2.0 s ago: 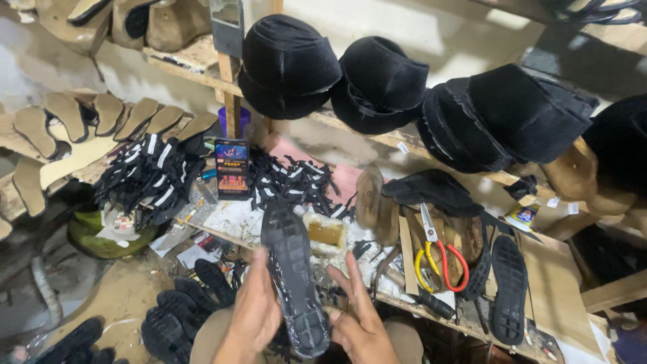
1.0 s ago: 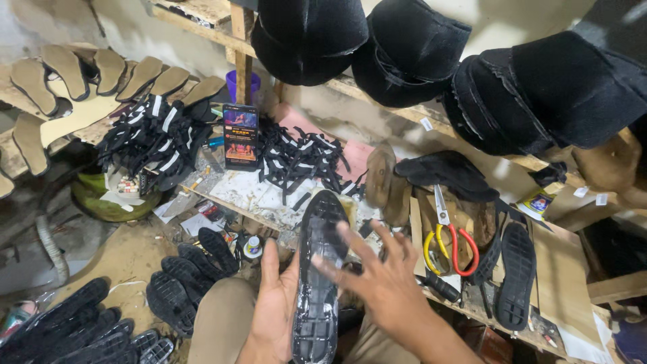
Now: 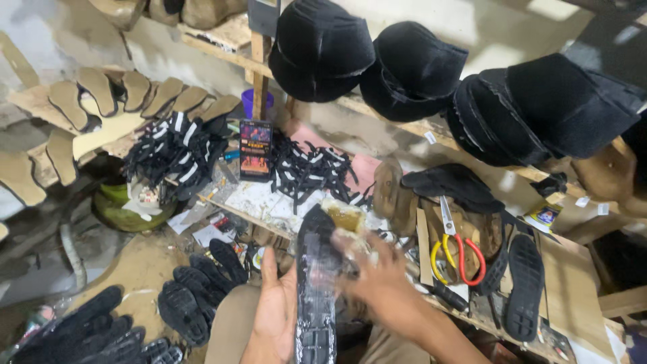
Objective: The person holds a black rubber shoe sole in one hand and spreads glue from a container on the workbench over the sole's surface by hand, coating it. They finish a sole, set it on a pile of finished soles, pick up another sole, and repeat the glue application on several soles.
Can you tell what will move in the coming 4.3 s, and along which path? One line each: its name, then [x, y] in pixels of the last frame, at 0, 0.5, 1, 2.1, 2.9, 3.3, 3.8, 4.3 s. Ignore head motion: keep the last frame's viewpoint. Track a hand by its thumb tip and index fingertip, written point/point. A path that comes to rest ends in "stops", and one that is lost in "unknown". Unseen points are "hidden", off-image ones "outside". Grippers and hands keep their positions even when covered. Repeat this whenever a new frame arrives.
black rubber shoe sole: [316, 288] [234, 290] [144, 359] hidden hidden hidden hidden hidden
black rubber shoe sole: [495, 265] [495, 265] [495, 265] [495, 265] [495, 265] [493, 263] [420, 236] [287, 290]
left hand: [268, 251]/[326, 242] [165, 274]/[221, 242] [50, 363]/[118, 325] outside [411, 244]/[406, 226] [462, 290]/[462, 278] [416, 279]/[405, 260] [285, 291]/[285, 271]
right hand: [362, 287]/[316, 272] outside/[248, 326] outside outside [445, 276]/[491, 251] [480, 269]/[530, 258] [424, 303]/[470, 262] [343, 241]/[344, 219]

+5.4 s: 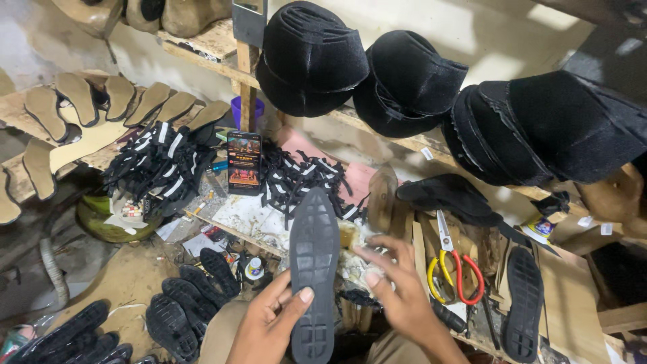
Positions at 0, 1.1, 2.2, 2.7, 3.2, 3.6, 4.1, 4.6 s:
black rubber shoe sole: [313, 275] [320, 278] [283, 245] [267, 239] [323, 296] [298, 302] [303, 304] [332, 319]
left hand: [308, 293]/[312, 264] [319, 278]/[312, 246] [319, 281]/[263, 236] [310, 273]/[250, 238] [325, 281]/[288, 215] [299, 293]/[290, 268] [304, 319]/[300, 270] [327, 333]/[328, 276]
right hand: [364, 279]/[355, 257] [368, 303]/[343, 285] [386, 300]/[358, 278] [362, 325]/[336, 297] [349, 295]/[388, 246] [321, 297]/[332, 246] [353, 266]/[346, 261] [382, 287]/[338, 275]

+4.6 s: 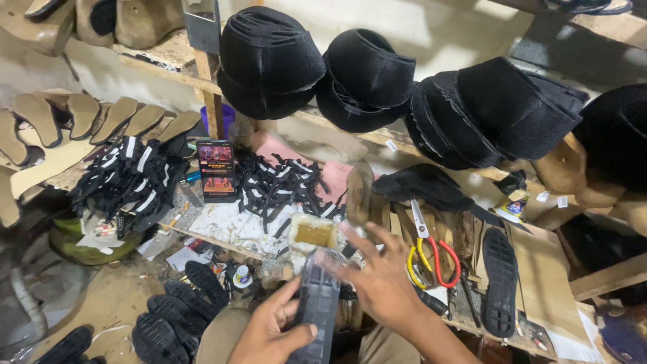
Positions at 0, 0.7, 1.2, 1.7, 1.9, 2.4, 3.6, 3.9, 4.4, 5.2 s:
black rubber shoe sole: [315, 315] [284, 306] [300, 297] [287, 291] [281, 288] [269, 273] [248, 256] [234, 236] [290, 296] [312, 282]
left hand: [312, 331]/[310, 274] [286, 307]/[269, 278] [307, 323]/[307, 272] [287, 290]/[281, 260] [283, 292]/[273, 253] [279, 284]/[266, 248] [280, 271]/[248, 237] [257, 274]/[238, 228] [296, 261]/[291, 235] [314, 281]/[314, 255]
right hand: [362, 279]/[316, 272] [314, 244]/[318, 236] [347, 271]/[318, 259] [340, 288]/[316, 285] [336, 289]/[302, 276] [343, 289]/[301, 274] [340, 312]/[307, 295] [326, 277]/[316, 251] [340, 255]/[338, 242] [333, 281]/[346, 216]

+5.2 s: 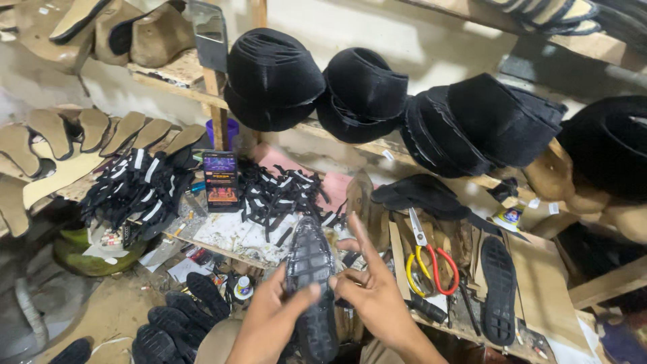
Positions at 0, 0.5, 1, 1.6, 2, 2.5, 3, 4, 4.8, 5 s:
black rubber shoe sole: [312, 288] [301, 304] [307, 315] [286, 311] [304, 310] [287, 302] [283, 301] [303, 291] [319, 303] [320, 299]
left hand: [315, 287]/[315, 262] [302, 303]/[294, 258] [304, 319]/[297, 278] [288, 319]/[279, 280] [305, 324]/[299, 272] [280, 292]/[271, 262] [236, 287]/[281, 264] [236, 270]/[308, 248] [238, 295]/[318, 273] [239, 298]/[320, 274]
right hand: [333, 286]/[346, 223] [356, 298]/[321, 291] [357, 264]/[328, 242] [332, 256]/[330, 255] [355, 284]/[311, 273] [330, 315]/[312, 278] [323, 269]/[324, 245] [328, 346]/[299, 339] [348, 320]/[317, 335] [348, 321]/[322, 331]

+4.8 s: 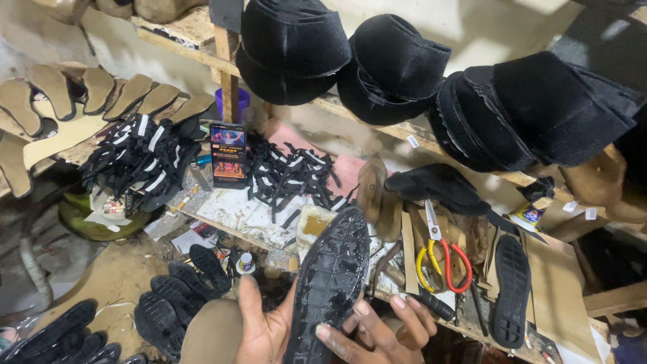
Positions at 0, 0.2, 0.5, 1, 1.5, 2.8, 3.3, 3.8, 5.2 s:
black rubber shoe sole: [326, 293] [327, 289] [327, 292] [319, 309] [206, 268] hidden hidden hidden hidden
black rubber shoe sole: [511, 290] [511, 290] [511, 290] [511, 290] [511, 290] [515, 280] [380, 272] [254, 297] [299, 294]
left hand: [241, 278]/[326, 262] [242, 282]/[329, 264] [240, 285]/[328, 265] [259, 263]/[324, 256] [143, 257]/[199, 238] [221, 257]/[215, 247] [391, 302]/[396, 287] [275, 292]/[272, 272] [297, 268]/[304, 252]
right hand: [354, 312]/[321, 327] [354, 313]/[327, 323] [353, 312]/[333, 314] [340, 307]/[304, 288] [293, 335]/[248, 332] [503, 310]/[554, 298] [401, 335]/[442, 286] [324, 262]/[328, 228] [345, 311]/[329, 300]

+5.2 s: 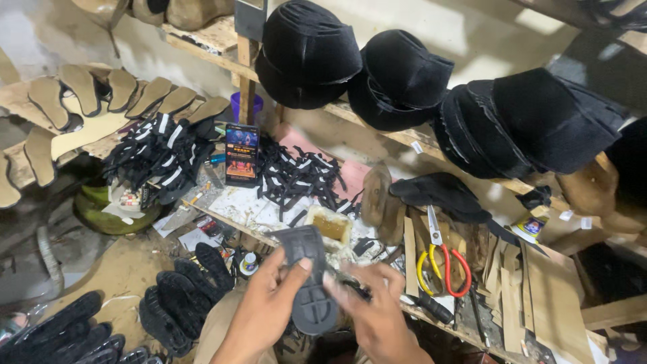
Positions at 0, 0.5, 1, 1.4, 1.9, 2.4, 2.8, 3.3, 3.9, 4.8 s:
black rubber shoe sole: [306, 277] [296, 262] [313, 259] [281, 246] [333, 231] [315, 289] [295, 293] [308, 294] [299, 292] [316, 288]
left hand: [303, 262]/[310, 248] [301, 264]/[297, 243] [318, 275]/[301, 233] [313, 267]/[271, 230] [298, 281]/[285, 236] [310, 277]/[303, 254] [299, 301]/[290, 263] [310, 311]/[307, 264] [300, 292]/[294, 260] [314, 300]/[318, 264]
right hand: [346, 306]/[332, 294] [358, 289]/[336, 277] [375, 281]/[341, 264] [355, 312]/[335, 288] [372, 297]/[375, 265] [323, 308]/[351, 251] [327, 237]/[331, 225] [355, 282]/[330, 265] [348, 278]/[320, 258] [358, 268]/[336, 251]

